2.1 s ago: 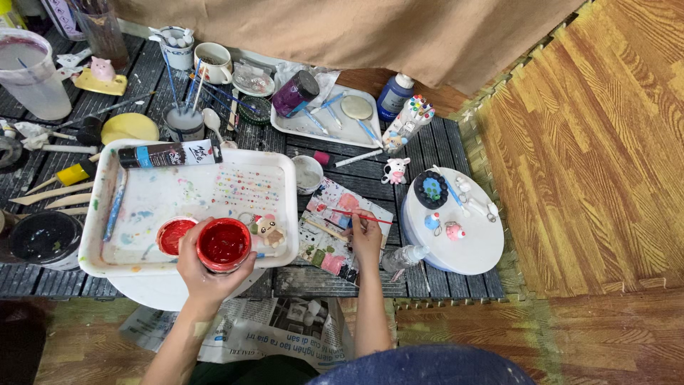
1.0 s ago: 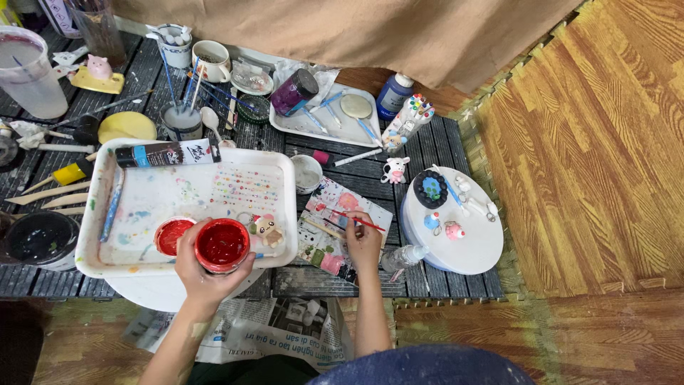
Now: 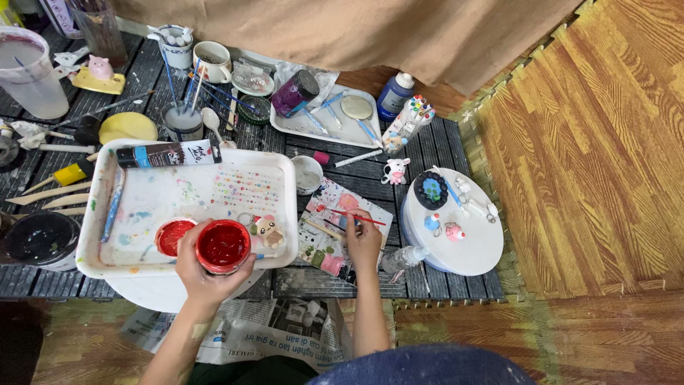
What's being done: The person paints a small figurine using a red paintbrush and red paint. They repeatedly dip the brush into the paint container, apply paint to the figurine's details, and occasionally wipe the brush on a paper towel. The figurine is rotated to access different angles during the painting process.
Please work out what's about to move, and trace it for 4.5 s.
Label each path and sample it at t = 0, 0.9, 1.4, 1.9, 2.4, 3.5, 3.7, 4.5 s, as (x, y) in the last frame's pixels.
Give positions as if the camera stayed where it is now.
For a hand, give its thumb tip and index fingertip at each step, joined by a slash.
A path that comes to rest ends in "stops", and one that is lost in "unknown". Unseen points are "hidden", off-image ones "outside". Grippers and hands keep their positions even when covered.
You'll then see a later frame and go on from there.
red paint jar: (223, 248) (221, 249) (222, 249) (222, 250) (220, 251) (121, 318) (134, 327) (113, 337)
white jar lid with red paint inside: (175, 236) (175, 236) (175, 236) (175, 236) (175, 236) (176, 275) (180, 291) (144, 302)
red paintbrush: (355, 216) (347, 235) (347, 233) (358, 228) (294, 242) (178, 271) (171, 275) (147, 283)
left hand: (252, 256)/(210, 224) (251, 257)/(206, 224) (251, 257)/(206, 225) (252, 258)/(209, 227) (254, 270)/(211, 228) (156, 317)/(105, 279) (172, 343)/(154, 298) (159, 347)/(121, 284)
right hand: (349, 217)/(350, 213) (341, 235)/(339, 231) (342, 232)/(339, 228) (351, 227)/(351, 222) (274, 257)/(286, 257) (140, 293)/(165, 284) (150, 314)/(169, 295) (98, 350)/(132, 286)

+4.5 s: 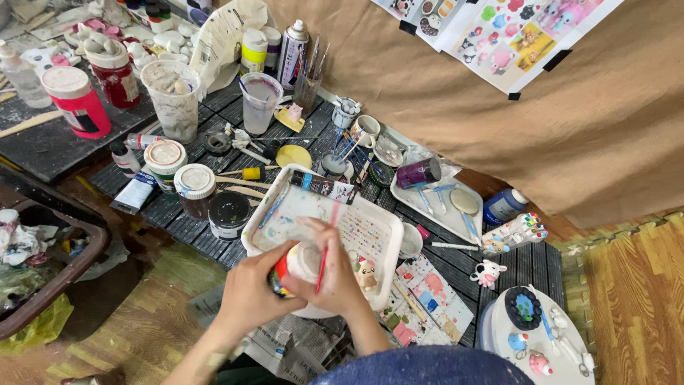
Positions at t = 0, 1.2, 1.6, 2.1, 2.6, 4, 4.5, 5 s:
red paint jar: (282, 275) (336, 218) (296, 236) (192, 231) (199, 223) stops
white jar lid with red paint inside: (305, 262) (352, 203) (311, 217) (187, 219) (199, 208) stops
red paintbrush: (326, 248) (371, 195) (325, 198) (285, 214) (321, 229) (347, 153) (364, 170) (354, 174)
left hand: (297, 299)/(295, 243) (353, 235)/(343, 200) (316, 251)/(308, 208) (215, 224)/(180, 209) (266, 243)/(255, 225) (348, 186)/(354, 194) (356, 197)/(364, 207) (351, 198)/(358, 207)
right hand: (283, 276)/(317, 245) (337, 194)/(360, 201) (289, 220)/(316, 209) (252, 234)/(260, 212) (311, 249)/(306, 214) (253, 274)/(252, 246) (266, 260)/(272, 259) (269, 262)/(278, 260)

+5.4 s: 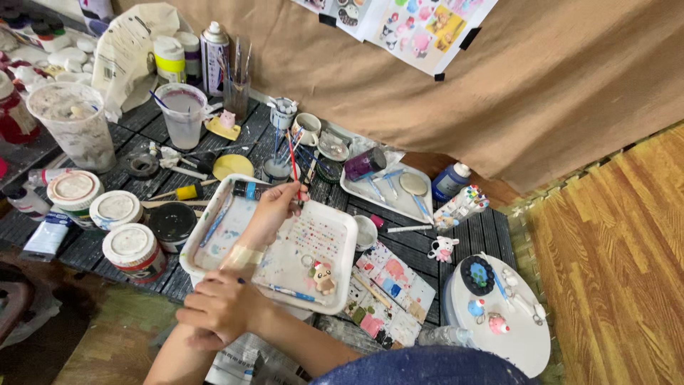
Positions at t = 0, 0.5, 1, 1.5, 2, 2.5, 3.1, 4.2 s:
red paintbrush: (294, 166) (298, 165) (309, 174) (319, 187) (328, 211) (422, 271) (395, 278) (394, 279)
left hand: (295, 184)/(305, 191) (298, 189)/(305, 198) (303, 201)/(309, 212) (311, 220)/(315, 227) (317, 250)/(321, 252) (326, 263)/(328, 244) (274, 264)/(273, 253) (272, 262)/(271, 255)
right hand: (179, 342)/(184, 318) (207, 309)/(194, 286) (216, 283)/(224, 280) (217, 301)/(221, 284) (343, 237)/(351, 220) (420, 275)/(422, 269) (401, 278)/(398, 278) (395, 277)/(393, 277)

